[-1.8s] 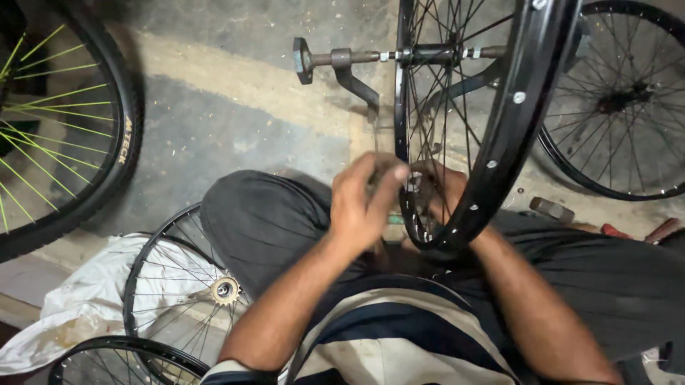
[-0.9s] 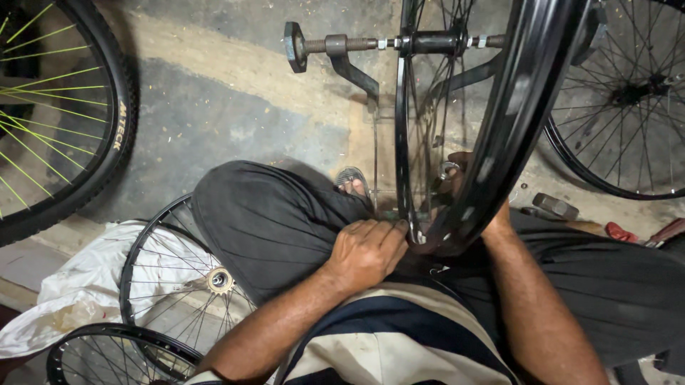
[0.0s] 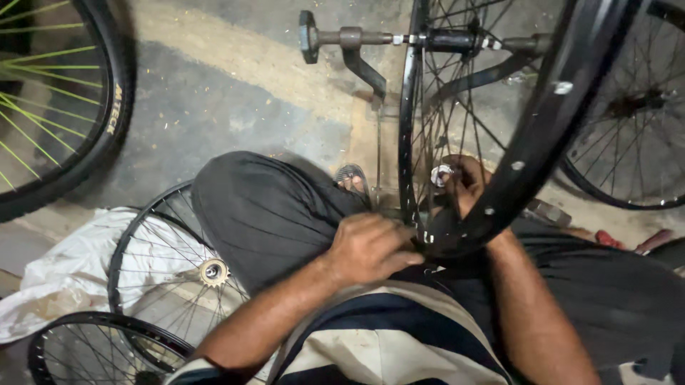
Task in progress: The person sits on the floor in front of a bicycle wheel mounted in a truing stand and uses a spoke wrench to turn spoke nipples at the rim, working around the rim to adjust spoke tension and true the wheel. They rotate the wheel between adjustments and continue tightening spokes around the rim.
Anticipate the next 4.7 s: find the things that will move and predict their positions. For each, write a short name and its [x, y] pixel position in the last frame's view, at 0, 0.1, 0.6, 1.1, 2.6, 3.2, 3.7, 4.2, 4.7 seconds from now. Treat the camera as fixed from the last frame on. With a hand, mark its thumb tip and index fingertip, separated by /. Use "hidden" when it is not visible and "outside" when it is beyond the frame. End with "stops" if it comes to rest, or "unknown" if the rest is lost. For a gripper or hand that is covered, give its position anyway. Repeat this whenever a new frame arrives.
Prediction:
black spoked bicycle wheel without tire: [498, 107] [496, 108] [474, 93] [469, 96] [474, 98] [478, 95] [496, 91] [482, 113] [489, 109]
small round metal spoke wrench: [442, 175] [433, 178] [403, 177] [397, 179] [416, 176] [401, 197] [425, 204] [405, 186] [447, 170]
left hand: [416, 261]/[411, 233] [396, 204]/[399, 194] [409, 149]/[403, 128] [407, 149]/[400, 124] [398, 162]/[404, 147] [401, 184]/[406, 170] [406, 221]/[408, 199] [397, 180]/[396, 172] [407, 244]/[411, 227]
right hand: [446, 176]/[445, 160] [442, 182]/[438, 166] [405, 179]/[406, 171] [396, 182]/[399, 177] [426, 181]/[423, 165] [403, 205]/[405, 191] [432, 201]/[434, 191] [415, 185]/[415, 177] [453, 173]/[458, 162]

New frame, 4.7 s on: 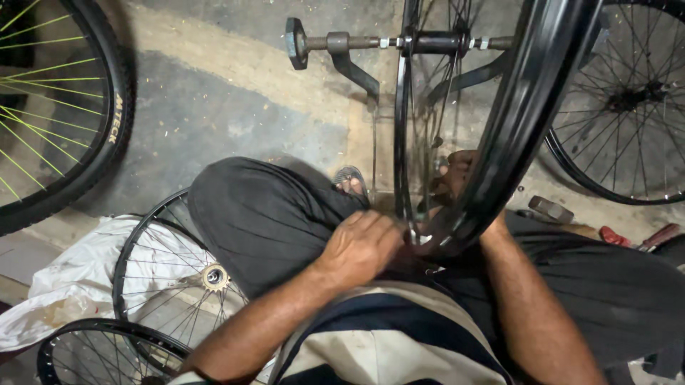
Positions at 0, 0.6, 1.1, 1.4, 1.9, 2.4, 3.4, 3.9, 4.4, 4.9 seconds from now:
black spoked bicycle wheel without tire: [479, 107] [485, 108] [490, 110] [483, 108] [468, 93] [476, 84] [452, 81] [473, 88] [469, 93] [468, 98]
small round metal spoke wrench: [443, 169] [443, 166] [441, 167] [425, 180] [402, 188] [402, 200] [401, 233] [400, 203] [417, 192] [396, 184]
left hand: [403, 243]/[406, 225] [403, 240]/[405, 220] [405, 253]/[406, 232] [395, 234]/[391, 214] [398, 172]/[404, 159] [405, 188]/[402, 167] [385, 235]/[419, 221] [397, 221]/[397, 194] [391, 166]/[393, 159] [390, 184]/[387, 176]
right hand: [449, 171]/[454, 161] [451, 167]/[453, 158] [447, 167]/[452, 161] [442, 184]/[441, 171] [404, 191]/[407, 178] [393, 231]/[402, 216] [420, 257]/[429, 256] [408, 205]/[410, 194] [414, 197]/[415, 179] [402, 198]/[403, 185]

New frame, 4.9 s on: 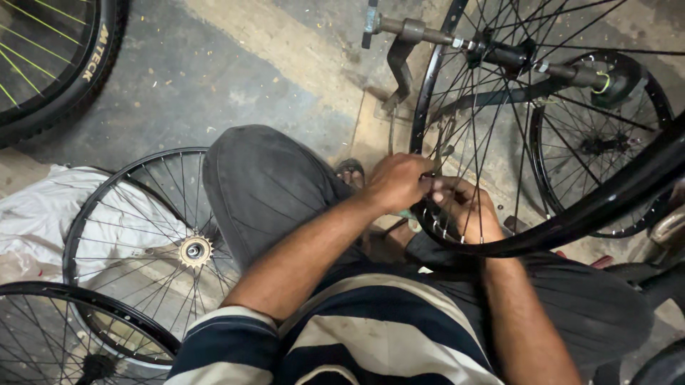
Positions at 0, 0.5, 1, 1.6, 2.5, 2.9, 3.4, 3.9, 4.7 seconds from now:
black spoked bicycle wheel without tire: [530, 118] [531, 117] [545, 109] [538, 113] [512, 122] [510, 128] [510, 130] [518, 132] [541, 129]
small round metal spoke wrench: [431, 184] [439, 197] [449, 214] [441, 212] [431, 191] [434, 187] [437, 184] [442, 183] [464, 183]
left hand: [435, 183]/[430, 175] [438, 196]/[432, 182] [445, 218]/[462, 214] [451, 217]/[440, 197] [434, 197]/[435, 181] [442, 165]/[434, 140] [448, 170]/[444, 139] [449, 169]/[442, 139] [488, 254]/[486, 236]
right hand: [437, 198]/[437, 185] [433, 236]/[445, 220] [463, 253]/[465, 240] [450, 247]/[451, 237] [431, 194]/[431, 185] [439, 191]/[434, 172] [437, 190]/[443, 177] [436, 187]/[445, 174] [461, 186]/[472, 178]

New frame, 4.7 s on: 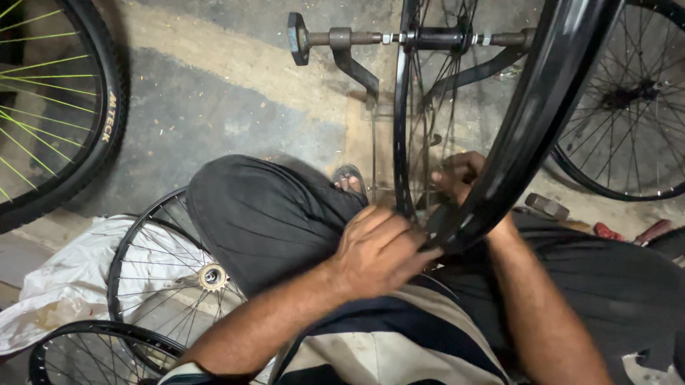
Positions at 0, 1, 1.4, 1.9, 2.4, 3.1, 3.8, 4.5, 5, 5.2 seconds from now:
left hand: [433, 254]/[423, 236] [412, 241]/[411, 220] [445, 257]/[428, 233] [371, 177]/[368, 171] [362, 197]/[375, 181] [360, 187]/[372, 178] [360, 186]/[368, 178] [388, 229]/[388, 213] [426, 261]/[412, 242] [419, 255]/[412, 242]
right hand: [436, 178]/[448, 167] [449, 173]/[459, 165] [450, 172]/[459, 164] [450, 174]/[460, 163] [450, 170]/[458, 161] [446, 176]/[456, 166] [444, 176]/[453, 168] [446, 176]/[456, 166] [448, 175]/[456, 166] [448, 168]/[455, 160]

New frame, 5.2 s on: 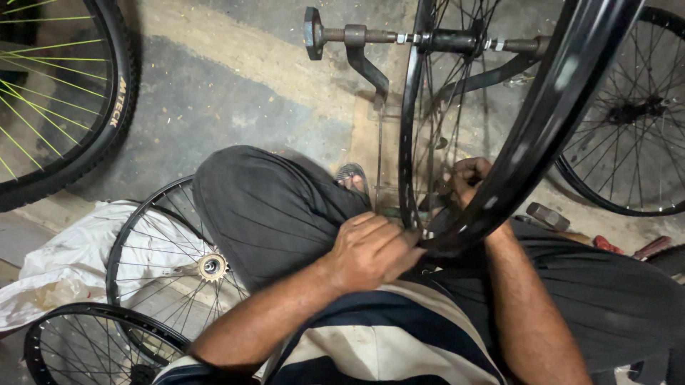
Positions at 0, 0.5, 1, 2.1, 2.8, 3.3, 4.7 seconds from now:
black spoked bicycle wheel without tire: [501, 107] [504, 106] [504, 103] [500, 93] [504, 92] [509, 102] [475, 119]
small round metal spoke wrench: [447, 176] [448, 178] [431, 179] [392, 189] [405, 189] [399, 185] [397, 177]
left hand: [418, 250]/[412, 237] [408, 244]/[407, 225] [409, 251]/[404, 228] [403, 155]/[393, 130] [402, 153]/[400, 139] [394, 156]/[398, 146] [397, 158]/[399, 142]
right hand: [451, 170]/[457, 163] [450, 171]/[460, 165] [440, 179]/[443, 166] [391, 202]/[396, 190] [418, 188]/[412, 178] [400, 183]/[398, 176] [391, 186]/[398, 172]

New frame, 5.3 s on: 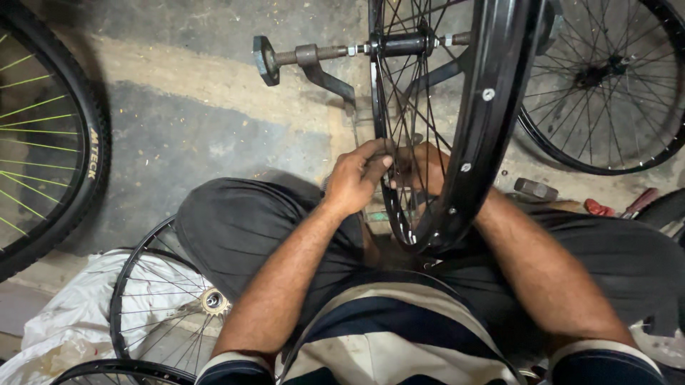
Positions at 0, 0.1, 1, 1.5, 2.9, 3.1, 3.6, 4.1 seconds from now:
small round metal spoke wrench: [394, 176] [395, 177] [439, 175] [440, 174] [427, 187] stops
left hand: [387, 161]/[388, 145] [388, 160]/[389, 144] [400, 243]/[397, 222] [399, 243]/[397, 224] [396, 243]/[391, 222] [399, 243]/[397, 223] [401, 244]/[400, 225] [404, 254]/[402, 234]
right hand: [394, 184]/[391, 170] [394, 185]/[391, 168] [445, 174]/[446, 164] [447, 175]/[451, 167] [425, 187]/[419, 182] [423, 188]/[417, 181] [426, 190]/[422, 184] [426, 204]/[418, 192]

